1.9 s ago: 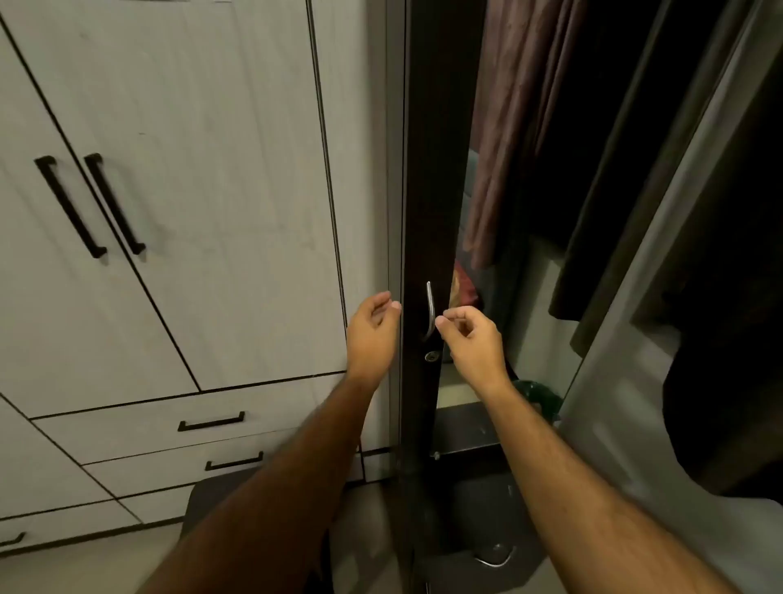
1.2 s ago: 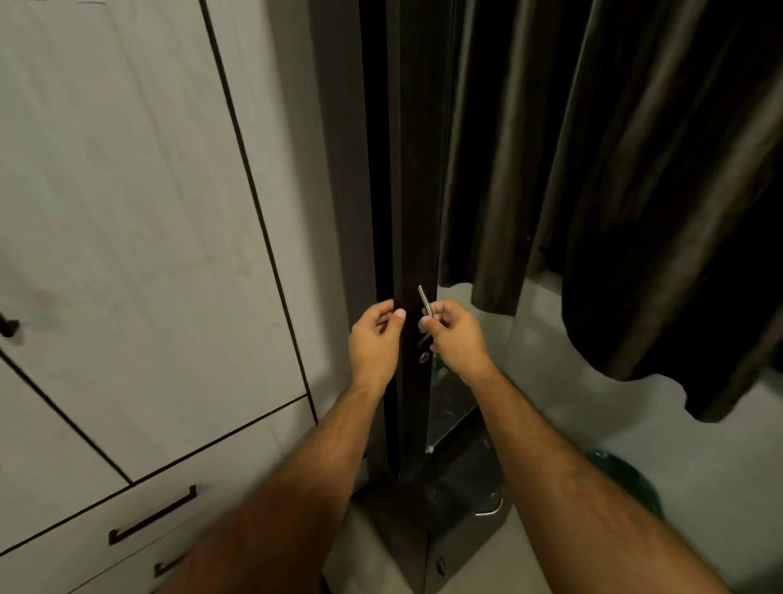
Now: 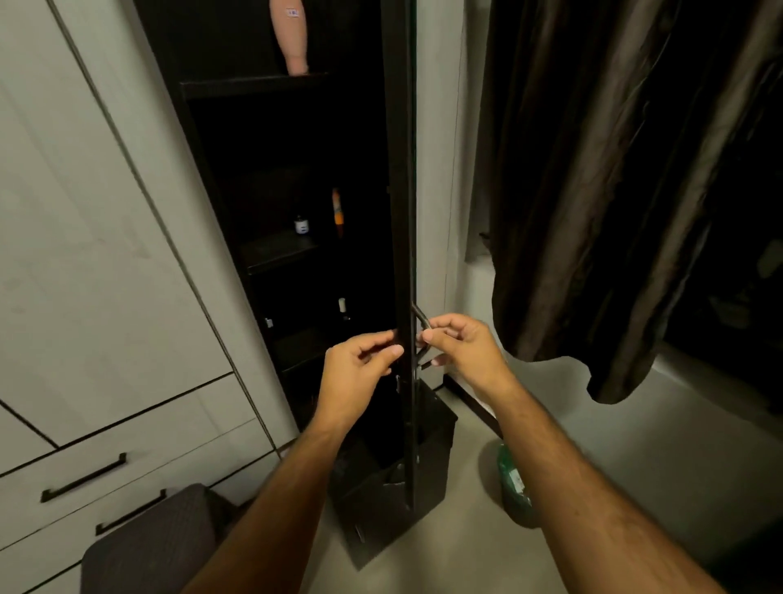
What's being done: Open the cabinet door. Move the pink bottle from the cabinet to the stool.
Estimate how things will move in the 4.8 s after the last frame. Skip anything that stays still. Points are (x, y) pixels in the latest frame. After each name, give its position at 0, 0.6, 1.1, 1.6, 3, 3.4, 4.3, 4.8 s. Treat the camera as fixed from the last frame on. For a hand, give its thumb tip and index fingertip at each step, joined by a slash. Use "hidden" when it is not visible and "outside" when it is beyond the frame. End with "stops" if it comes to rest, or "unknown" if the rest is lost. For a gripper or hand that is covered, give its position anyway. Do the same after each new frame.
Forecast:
dark mirrored cabinet door: (403, 233) (489, 192) (524, 177) (537, 176) outside stops
pink bottle: (290, 31) (290, 31) (290, 31) (290, 31) (290, 31) (290, 31) (293, 27) (298, 9)
left hand: (397, 351)/(394, 329) (510, 325)/(498, 257) (563, 304)/(546, 239) (567, 308)/(545, 251) (299, 169)/(271, 100) (291, 55)/outside (288, 37)/(275, 19) (292, 18)/outside
right hand: (425, 333)/(420, 329) (523, 314)/(513, 309) (568, 288)/(555, 285) (572, 293)/(560, 300) (338, 138)/(358, 89) (321, 36)/outside (298, 38)/(298, 20) (305, 24)/(305, 8)

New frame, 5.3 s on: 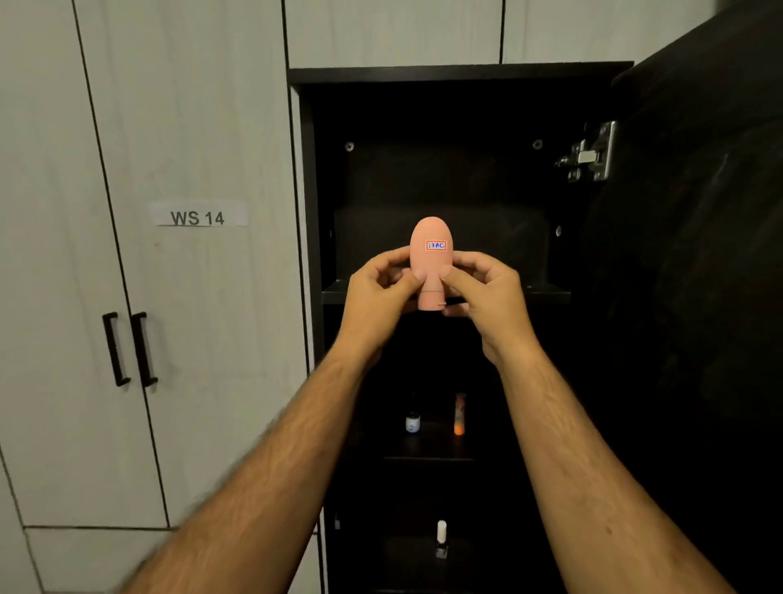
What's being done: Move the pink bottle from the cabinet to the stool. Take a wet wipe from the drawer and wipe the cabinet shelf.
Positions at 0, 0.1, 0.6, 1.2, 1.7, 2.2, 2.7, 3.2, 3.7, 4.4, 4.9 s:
pink bottle: (431, 261) (409, 292) (221, 481) outside outside outside outside outside stops
left hand: (423, 271)/(417, 247) (400, 304)/(394, 279) (204, 500)/(209, 469) outside outside outside outside outside outside outside outside
right hand: (440, 267)/(441, 255) (419, 299)/(420, 285) (236, 485)/(238, 469) outside outside outside outside outside outside outside outside

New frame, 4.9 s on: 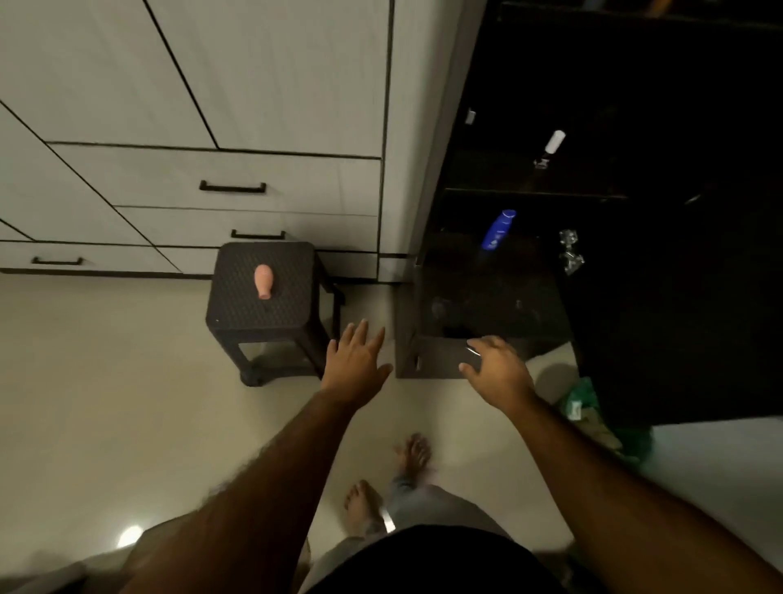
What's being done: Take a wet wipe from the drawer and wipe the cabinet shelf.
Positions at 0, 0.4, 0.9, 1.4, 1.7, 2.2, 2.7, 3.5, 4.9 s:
dark drawer with metal handle: (471, 348) (471, 348) (471, 348) (471, 348) (479, 353) (499, 363) (499, 380) (510, 417) (510, 417)
left hand: (391, 362)/(380, 320) (447, 398)/(432, 356) (487, 373)/(470, 373) (459, 338)/(475, 347) (459, 345)/(481, 349) (486, 357)/(479, 349) (478, 391)/(479, 383) (482, 420)/(481, 413) (490, 370)/(485, 370)
right hand: (461, 363)/(471, 340) (518, 400)/(525, 379) (531, 380)/(530, 379) (497, 354)/(494, 353) (496, 360)/(496, 357) (525, 356)/(528, 351) (519, 393)/(519, 388) (514, 411)/(516, 407) (505, 367)/(503, 368)

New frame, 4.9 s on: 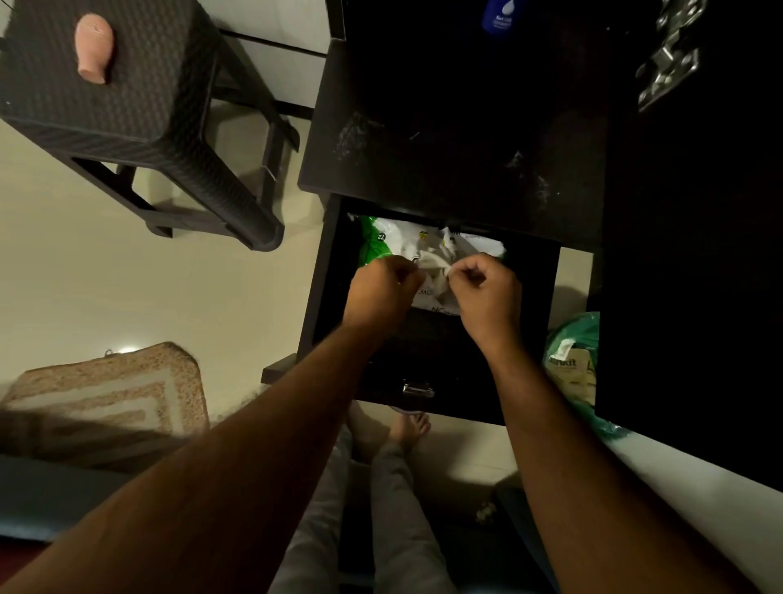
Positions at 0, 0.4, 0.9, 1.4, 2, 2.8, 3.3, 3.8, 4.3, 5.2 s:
dark drawer with metal handle: (420, 355) (420, 355) (420, 355) (420, 355) (425, 355) (442, 238) (409, 223) (409, 223) hidden hidden
white wet wipe: (436, 261) (442, 276) (445, 309) (462, 391) (464, 432) (482, 271) (485, 269) hidden hidden hidden
left hand: (422, 272)/(419, 270) (436, 257)/(439, 265) (429, 284)/(442, 288) (393, 363)/(404, 356) (362, 375)/(384, 379) (413, 230)/(418, 225) (444, 228)/(455, 250) unknown
right hand: (453, 271)/(448, 273) (456, 282)/(457, 282) (463, 298)/(469, 262) (488, 373)/(489, 367) (479, 409)/(481, 410) (495, 268)/(498, 242) (504, 263)/(502, 233) unknown

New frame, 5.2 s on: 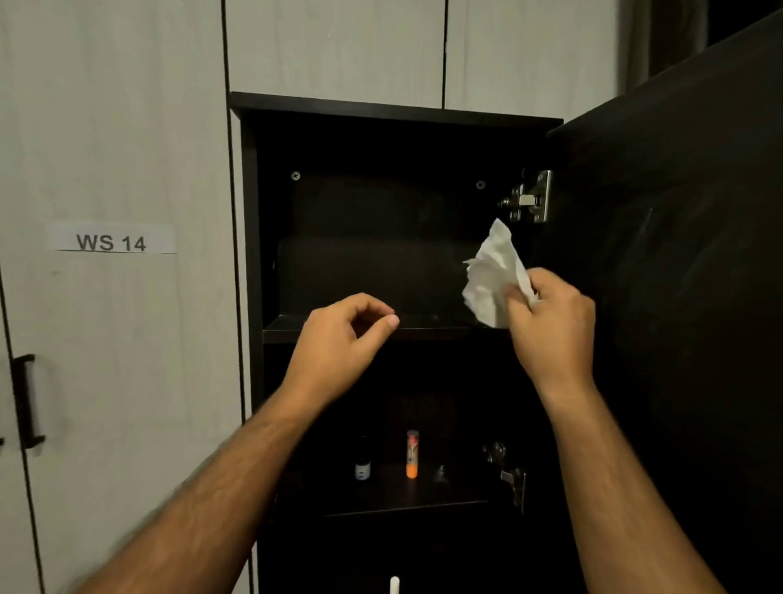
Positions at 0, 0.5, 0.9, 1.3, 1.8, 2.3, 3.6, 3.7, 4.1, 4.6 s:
white wet wipe: (495, 279) (420, 315) (436, 307) (437, 315) (435, 313) (419, 313) (382, 320) (402, 317) (373, 317) (363, 307)
left hand: (395, 317)/(398, 314) (399, 298)/(397, 300) (403, 290)/(404, 292) (388, 290)/(392, 291) (380, 285)/(388, 286) (380, 284)/(386, 287) (302, 288)/(314, 268) (290, 284)/(297, 252) (283, 284)/(269, 233) (267, 292)/(239, 237)
right hand: (513, 287)/(512, 305) (421, 316)/(418, 332) (414, 295)/(430, 308) (420, 286)/(451, 313) (421, 286)/(448, 308) (402, 290)/(420, 306) (371, 300)/(368, 318) (383, 296)/(393, 318) (356, 296)/(363, 318) (331, 301)/(338, 325)

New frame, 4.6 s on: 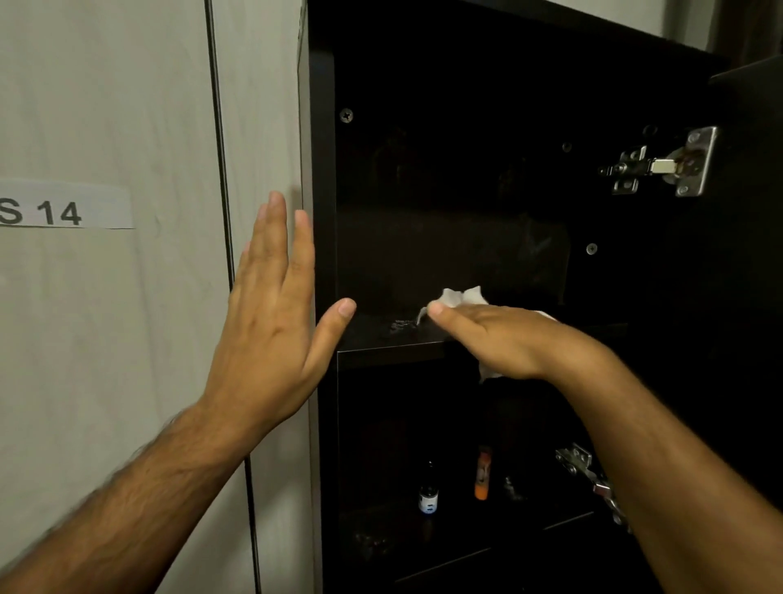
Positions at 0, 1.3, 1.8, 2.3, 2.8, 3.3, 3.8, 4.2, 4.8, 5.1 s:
white wet wipe: (465, 306) (367, 317) (363, 350) (361, 350) (355, 319) (361, 331) (423, 325) (517, 323) (564, 311) (562, 306)
left hand: (347, 293)/(297, 205) (325, 293)/(298, 220) (326, 293)/(301, 221) (324, 293)/(301, 221) (324, 294)/(299, 222) (323, 296)/(301, 224) (406, 281)/(399, 208) (462, 283)/(443, 203) (496, 282)/(473, 215) (503, 276)/(480, 216)
right hand: (429, 301)/(414, 330) (353, 330)/(346, 347) (333, 344)/(337, 356) (337, 337)/(351, 367) (331, 334)/(343, 361) (344, 351)/(338, 334) (430, 343)/(406, 319) (526, 337)/(502, 317) (601, 336)/(559, 328) (562, 335)/(570, 350)

